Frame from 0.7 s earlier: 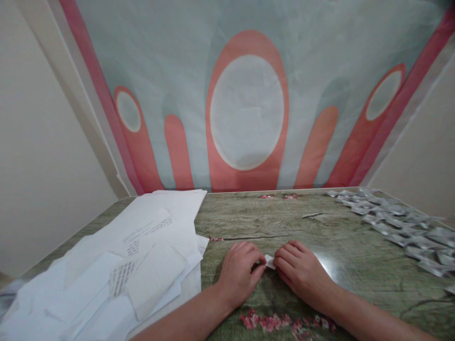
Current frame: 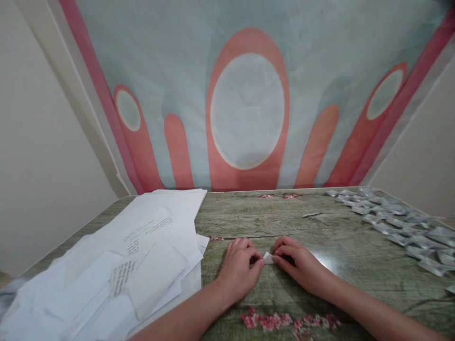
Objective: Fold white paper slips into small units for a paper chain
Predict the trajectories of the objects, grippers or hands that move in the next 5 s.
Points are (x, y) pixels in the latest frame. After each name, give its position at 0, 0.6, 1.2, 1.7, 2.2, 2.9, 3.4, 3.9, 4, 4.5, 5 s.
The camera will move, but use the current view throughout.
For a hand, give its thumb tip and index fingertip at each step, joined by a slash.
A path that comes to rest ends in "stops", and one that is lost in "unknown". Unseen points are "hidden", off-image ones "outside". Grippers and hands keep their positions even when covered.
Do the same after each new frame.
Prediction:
left hand: (263, 261)/(263, 263) (261, 260)/(260, 261) (280, 289)/(276, 263) (282, 288)/(273, 261) (279, 284)/(271, 257) (278, 286)/(268, 258) (276, 280)/(269, 257) (275, 279)/(270, 257) (275, 278)/(270, 257) (274, 278)/(269, 258) (272, 279)/(264, 262)
right hand: (275, 257)/(276, 265) (274, 257)/(277, 259) (274, 256)/(277, 259) (277, 256)/(277, 259) (279, 267)/(269, 262) (277, 269)/(270, 261) (281, 269)/(271, 260) (284, 268)/(272, 260) (285, 267)/(272, 261) (282, 266)/(264, 257) (281, 265)/(264, 256)

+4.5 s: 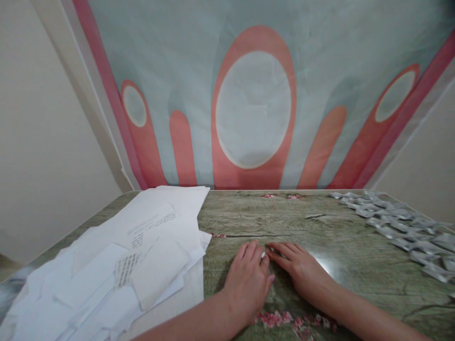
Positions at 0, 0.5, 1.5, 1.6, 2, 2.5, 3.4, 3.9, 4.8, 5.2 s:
left hand: (276, 276)/(270, 257) (273, 277)/(265, 260) (269, 272)/(268, 261) (269, 271)/(268, 260) (267, 268)/(268, 260) (263, 262)/(266, 262) (267, 266)/(275, 256) (269, 258)/(275, 246) (274, 267)/(277, 254) (272, 265)/(276, 255)
right hand: (283, 265)/(265, 256) (283, 263)/(265, 254) (283, 262)/(267, 256) (284, 262)/(267, 257) (283, 262)/(267, 256) (278, 259)/(271, 259) (277, 261)/(269, 259) (276, 257)/(273, 252) (276, 261)/(272, 257) (277, 261)/(271, 257)

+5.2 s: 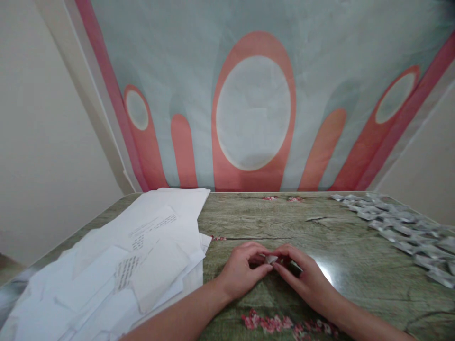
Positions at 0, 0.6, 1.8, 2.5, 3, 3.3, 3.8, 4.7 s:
left hand: (272, 269)/(276, 258) (268, 269)/(277, 259) (270, 274)/(270, 273) (267, 266)/(268, 267) (266, 265)/(266, 266) (266, 265)/(265, 266) (269, 267)/(265, 265) (267, 264)/(265, 258)
right hand: (277, 265)/(271, 260) (282, 265)/(271, 263) (282, 273)/(271, 275) (275, 264)/(274, 271) (273, 260)/(277, 267) (274, 266)/(275, 269) (274, 262)/(276, 268) (272, 260)/(274, 267)

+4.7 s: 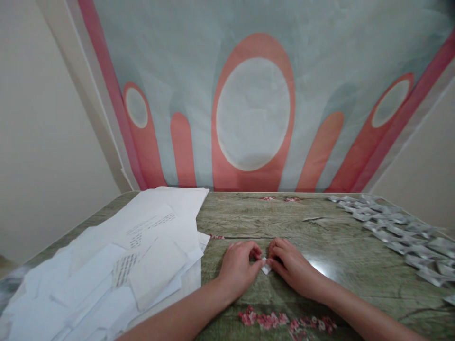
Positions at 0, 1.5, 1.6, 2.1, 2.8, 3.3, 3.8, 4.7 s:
small folded white paper slip: (266, 266) (264, 260) (263, 258) stops
left hand: (264, 263)/(262, 257) (268, 274)/(263, 255) (266, 271)/(262, 253) (265, 270)/(261, 252) (266, 272)/(261, 251) (267, 273)/(260, 253) (264, 270)/(259, 254) (259, 262)/(258, 255)
right hand: (269, 259)/(271, 265) (273, 258)/(269, 260) (277, 260)/(265, 258) (276, 263)/(260, 260) (277, 265)/(259, 256) (277, 263)/(261, 257) (275, 264)/(261, 257) (279, 264)/(261, 255)

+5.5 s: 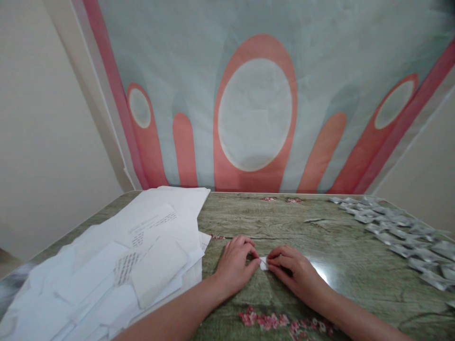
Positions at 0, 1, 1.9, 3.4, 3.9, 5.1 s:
left hand: (259, 263)/(258, 259) (266, 269)/(265, 260) (261, 268)/(265, 268) (268, 270)/(266, 270) (267, 269)/(264, 270) (268, 264)/(264, 267)
right hand: (270, 265)/(267, 270) (273, 263)/(272, 262) (275, 267)/(271, 269) (274, 269)/(275, 276) (273, 268)/(278, 275) (273, 267)/(277, 273)

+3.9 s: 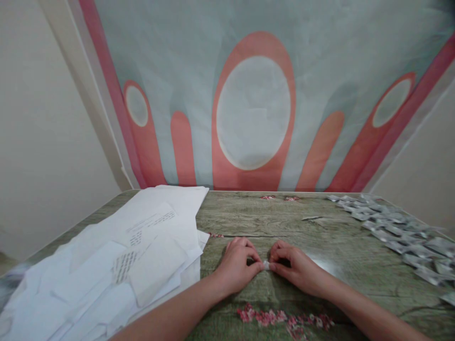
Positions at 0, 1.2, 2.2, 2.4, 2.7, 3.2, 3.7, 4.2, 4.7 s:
right hand: (270, 265)/(276, 272) (271, 265)/(275, 270) (273, 263)/(273, 265) (273, 263)/(274, 265) (273, 264)/(272, 265) (273, 266)/(267, 264) (273, 265)/(268, 267) (274, 268)/(269, 268) (274, 265)/(268, 258)

